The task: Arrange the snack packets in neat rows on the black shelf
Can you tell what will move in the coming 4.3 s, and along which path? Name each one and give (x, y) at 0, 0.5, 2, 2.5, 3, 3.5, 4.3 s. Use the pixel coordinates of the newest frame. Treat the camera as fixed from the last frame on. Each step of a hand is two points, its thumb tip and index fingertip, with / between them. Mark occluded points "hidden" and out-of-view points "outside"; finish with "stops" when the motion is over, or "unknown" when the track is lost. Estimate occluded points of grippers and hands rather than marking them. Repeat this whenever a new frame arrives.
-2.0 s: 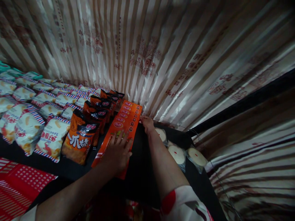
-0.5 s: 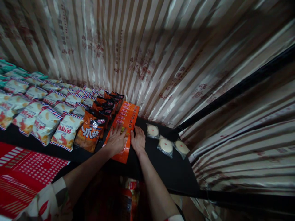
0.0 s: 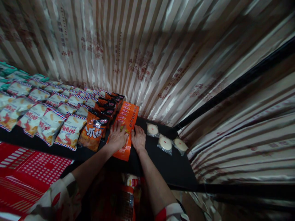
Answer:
orange flat snack packet: hidden hidden hidden (114, 195) (115, 194) (116, 198) (131, 200)
left hand: (127, 134)/(126, 125) (128, 134)/(126, 126) (134, 197)/(142, 192) outside/(119, 204) (110, 205)/(109, 194) unknown
right hand: (134, 130)/(135, 126) (133, 131)/(134, 126) (134, 187)/(133, 171) (124, 203)/(124, 193) (124, 205)/(126, 193) (125, 203)/(124, 196) (137, 209)/(142, 188)

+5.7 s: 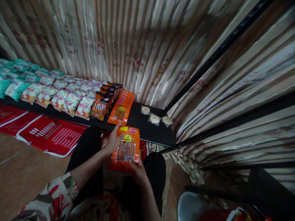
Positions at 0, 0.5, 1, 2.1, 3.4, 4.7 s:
orange flat snack packet: (126, 150) (128, 148) (134, 145) (131, 137) (119, 137) (117, 125)
left hand: (123, 133)/(123, 123) (124, 133)/(123, 126) (129, 139)/(131, 136) (129, 144)/(131, 142) (117, 134)/(120, 132) (109, 127)/(112, 120)
right hand: (130, 160)/(128, 154) (131, 157)/(130, 150) (134, 154)/(135, 145) (123, 157)/(128, 143) unknown

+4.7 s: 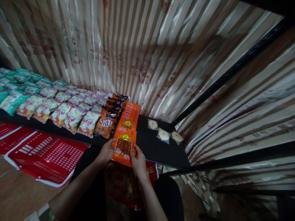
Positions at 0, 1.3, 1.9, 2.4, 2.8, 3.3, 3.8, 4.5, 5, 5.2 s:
orange flat snack packet: (124, 145) (127, 138) stops
left hand: (116, 148)/(118, 139) (127, 138)/(129, 134) (132, 130)/(133, 125) (131, 130)/(133, 125) (133, 131)/(134, 125) stops
right hand: (133, 150)/(133, 144) (133, 138)/(133, 134) (133, 137)/(133, 132) (134, 136)/(134, 133) (133, 136)/(133, 132) (134, 138)/(134, 134) (135, 139)/(134, 138) (138, 128)/(137, 123) stops

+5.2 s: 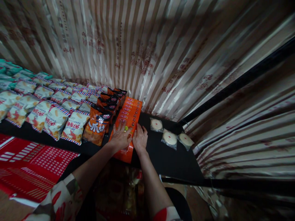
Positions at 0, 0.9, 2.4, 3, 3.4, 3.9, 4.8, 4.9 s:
left hand: (131, 137)/(132, 127) (131, 137)/(130, 127) (130, 138)/(130, 128) (129, 135)/(130, 128) (129, 135)/(130, 127) (129, 135)/(130, 128) (131, 137)/(132, 131) (132, 139)/(133, 134)

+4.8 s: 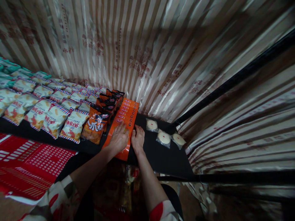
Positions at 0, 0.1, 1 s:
left hand: (128, 135)/(129, 131) (129, 138)/(130, 133) (134, 186)/(141, 177)
right hand: (135, 131)/(135, 126) (135, 132)/(135, 127) (137, 171)/(133, 160)

